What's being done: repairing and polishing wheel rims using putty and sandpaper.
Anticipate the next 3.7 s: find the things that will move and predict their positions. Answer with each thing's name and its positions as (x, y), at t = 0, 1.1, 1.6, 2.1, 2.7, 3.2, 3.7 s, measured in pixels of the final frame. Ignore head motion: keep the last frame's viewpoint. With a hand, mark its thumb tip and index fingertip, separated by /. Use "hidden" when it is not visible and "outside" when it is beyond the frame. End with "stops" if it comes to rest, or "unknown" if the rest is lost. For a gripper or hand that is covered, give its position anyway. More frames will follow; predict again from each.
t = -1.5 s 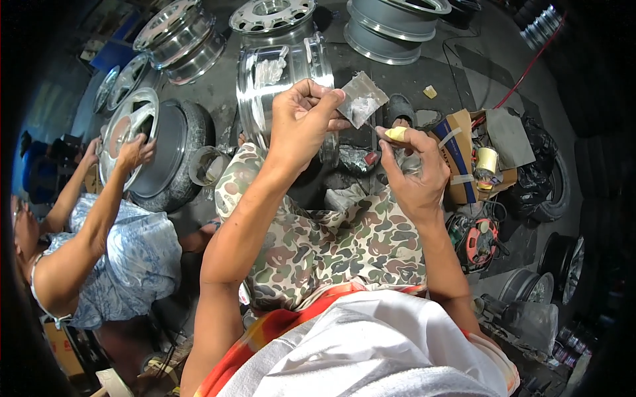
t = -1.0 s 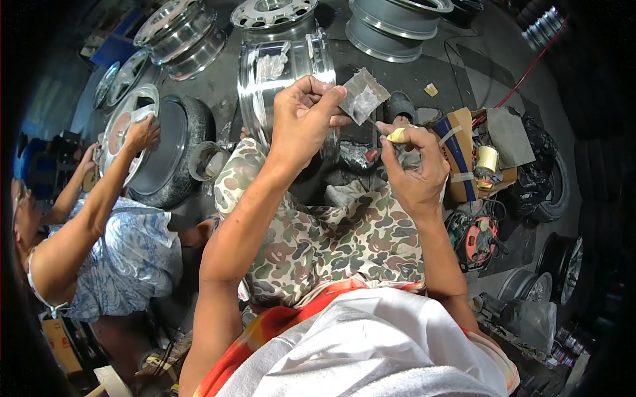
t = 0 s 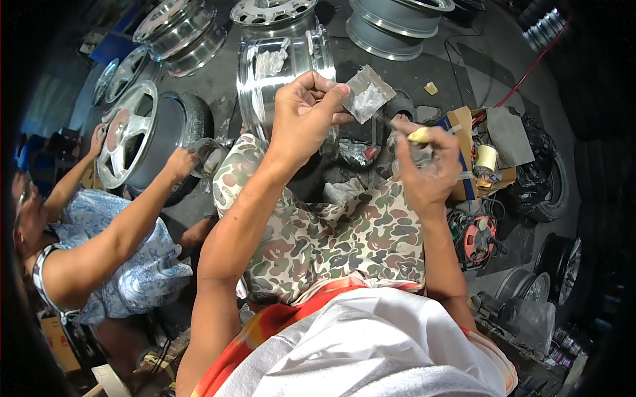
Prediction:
small square plastic putty mixing sheet: (368, 94) (359, 90) (304, 189) stops
thin metal blade: (385, 120) (363, 121) (391, 133) (394, 157) (398, 183) hidden hidden
light grey rag: (344, 191) (344, 191) (344, 191) (354, 199) (387, 161) (369, 192) (370, 195)
left hand: (345, 85)/(337, 91) (337, 82)/(333, 88) (305, 185)/(304, 185) (328, 202)/(323, 198) (383, 188)/(389, 186) (378, 202)/(375, 191) (371, 216)/(372, 209)
right hand: (400, 135)/(418, 132) (390, 137)/(410, 130) (408, 144)/(427, 117) (406, 163)/(415, 143) (402, 189)/(432, 155) (396, 217)/(415, 175) (388, 232)/(411, 175)

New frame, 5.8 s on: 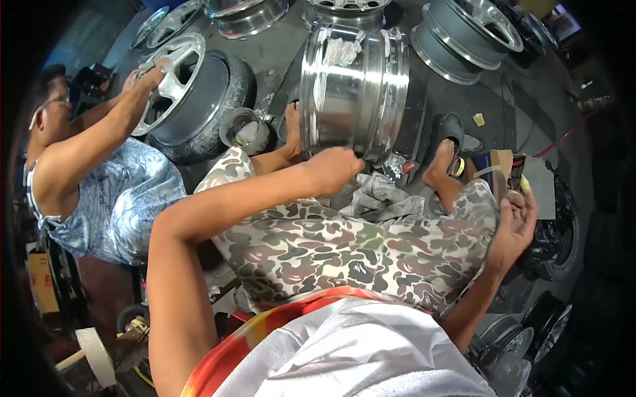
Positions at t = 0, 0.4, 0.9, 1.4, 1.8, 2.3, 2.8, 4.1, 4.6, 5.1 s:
small square plastic putty mixing sheet: hidden (350, 93) (351, 113) (353, 148) (298, 79) (454, 103) (477, 154) (472, 193) (476, 195) (466, 191)
thin metal blade: (499, 185) (497, 209) (496, 217) (495, 224) (494, 229) (463, 227) (460, 201) (483, 211) (481, 208) (472, 209)
left hand: (343, 175)/(346, 175) (332, 82)/(334, 80) (332, 106)/(333, 110) (334, 139)/(332, 137) (289, 72)/(291, 69) (447, 104)/(441, 101) (473, 146)/(471, 147) (470, 183)/(465, 182) (476, 185)/(473, 186) (466, 180)/(464, 180)
right hand: (507, 200)/(524, 184) (500, 227)/(514, 215) (494, 234)/(514, 222) (493, 248)/(515, 240) (491, 245)/(506, 237) (465, 235)/(476, 233) (456, 205)/(468, 200) (486, 222)/(494, 222) (477, 221)/(485, 221) (471, 224)/(480, 224)

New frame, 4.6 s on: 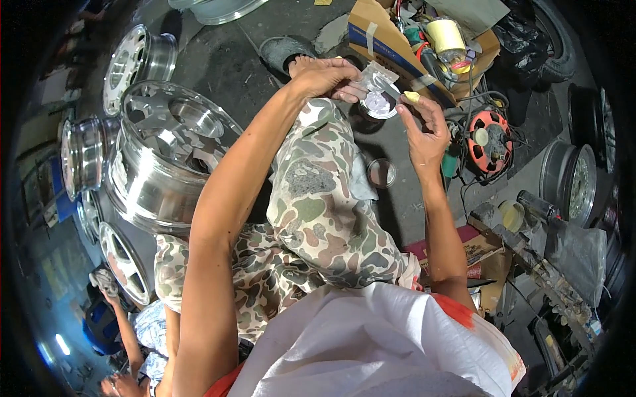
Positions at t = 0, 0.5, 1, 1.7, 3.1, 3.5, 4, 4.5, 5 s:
small square plastic putty mixing sheet: (378, 77) (367, 83) (327, 69) (304, 59) (268, 205) (280, 206) (185, 238) (185, 205) (166, 184)
thin metal blade: (391, 90) (385, 100) (371, 155) hidden hidden hidden hidden hidden hidden
round metal can lid: (381, 173) (381, 173) (381, 173) (393, 153) (378, 99) stops
left hand: (360, 73)/(360, 76) (349, 77)/(348, 79) (314, 76)/(320, 83) (291, 70)/(296, 72) (235, 209)/(236, 200) (252, 209)/(254, 203) (176, 237)/(174, 231) (170, 223)/(169, 214) (166, 207)/(167, 202)
right hand: (400, 109)/(412, 98) (399, 116)/(411, 105) (384, 151)/(393, 147) (385, 167)/(404, 132) (358, 133)/(359, 101) (383, 109)/(393, 73) (319, 110)/(308, 94) (316, 116)/(303, 107) (408, 152)/(406, 125)

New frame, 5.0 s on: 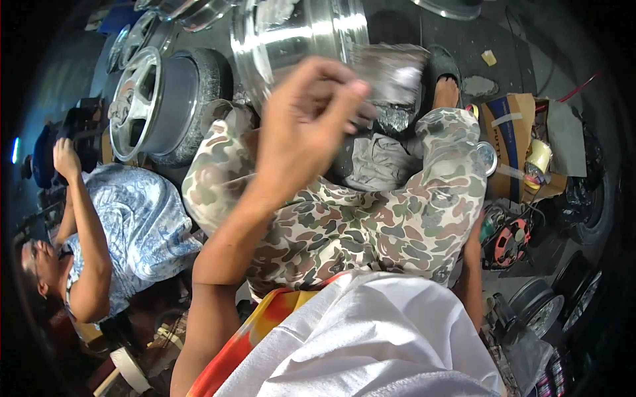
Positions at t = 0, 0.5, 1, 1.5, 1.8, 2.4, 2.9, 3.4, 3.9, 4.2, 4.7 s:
small square plastic putty mixing sheet: (391, 75) (481, 100) (450, 85) (420, 64) (439, 83) (441, 97) (435, 100) (467, 104) (450, 89) (432, 75) (432, 47)
thin metal blade: hidden hidden hidden hidden hidden (460, 162) (440, 166) (470, 179) (440, 190) (449, 186) (444, 176)
red hardener tube: hidden hidden (421, 145) (390, 122) (410, 129) (415, 134) (413, 150) (414, 161) (410, 151) (405, 132) (417, 129)
left hand: (362, 90)/(356, 85) (446, 101)/(433, 92) (426, 85)/(414, 78) (407, 76)/(396, 75) (426, 88)/(416, 87) (420, 93)/(409, 90) (418, 98)/(403, 90) (446, 100)/(437, 87) (433, 88)/(420, 82) (422, 79)/(413, 85) (420, 52)/(407, 53)
right hand: (462, 207)/(475, 188) (445, 181)/(494, 141) (480, 160)/(519, 148) (432, 185)/(441, 165) (437, 196)/(447, 178) (461, 182)/(502, 165) (451, 177)/(489, 158) (470, 198)/(503, 180) (444, 213)/(469, 205) (444, 204)/(471, 203) (442, 203)/(475, 201)

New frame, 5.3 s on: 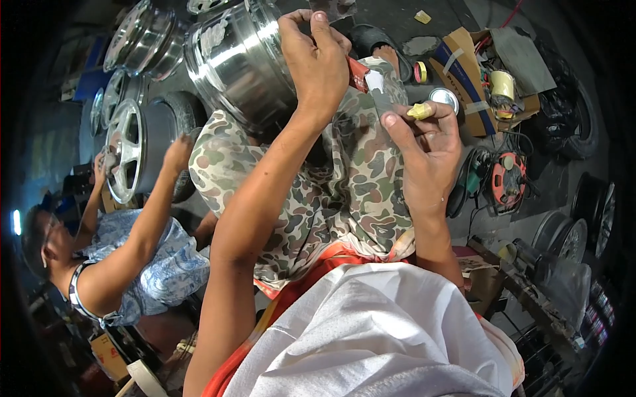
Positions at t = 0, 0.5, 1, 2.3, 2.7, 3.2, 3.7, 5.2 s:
small square plastic putty mixing sheet: (335, 8) (379, 7) (467, 100) (373, 57) (372, 65) (363, 58) (360, 53) (353, 47)
thin metal blade: (379, 94) (433, 91) (507, 148) (393, 83) (399, 81) (403, 87) (387, 87) (384, 65)
red hardener tube: (358, 74) (386, 70) (428, 126) (417, 53) stops
left hand: (323, 10)/(318, 17) (373, 12)/(366, 17) (455, 89)/(450, 79) (357, 49)/(355, 51) (351, 57)/(351, 59) (342, 51)/(344, 54) (339, 48)/(340, 50) (332, 45)/(335, 44)
right hand: (389, 119)/(414, 108) (428, 109)/(448, 100) (503, 159)/(511, 159) (416, 106)/(426, 102) (422, 104)/(435, 101) (415, 108)/(428, 103) (408, 105)/(421, 98) (408, 87)/(424, 83)

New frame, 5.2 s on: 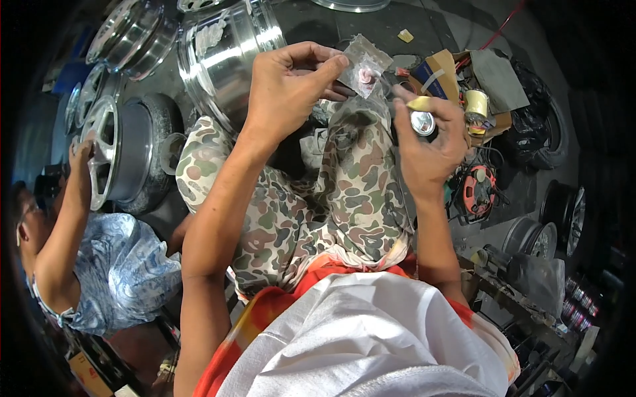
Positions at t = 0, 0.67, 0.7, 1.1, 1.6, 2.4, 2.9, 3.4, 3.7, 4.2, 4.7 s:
thin metal blade: (387, 85) (372, 99) (372, 98) (377, 79) (391, 82) (381, 91) (394, 80) (388, 89) (387, 82) (384, 86) (372, 103)
left hand: (345, 61)/(345, 60) (348, 67)/(346, 66) (348, 67)/(347, 66) (342, 65)/(347, 68) (337, 57)/(340, 58) (344, 60)/(346, 58) (341, 60)/(343, 62) (331, 55)/(337, 58) (339, 54)/(339, 54) (343, 57)/(343, 56) (341, 59)/(341, 61)
right hand: (405, 108)/(423, 106) (389, 117)/(406, 108) (389, 117)/(405, 108) (400, 105)/(418, 106) (410, 112)/(422, 112) (391, 108)/(406, 104) (397, 103)/(418, 98) (404, 113)/(415, 116) (400, 106)/(408, 104) (394, 102)/(408, 93) (391, 113)/(406, 103)

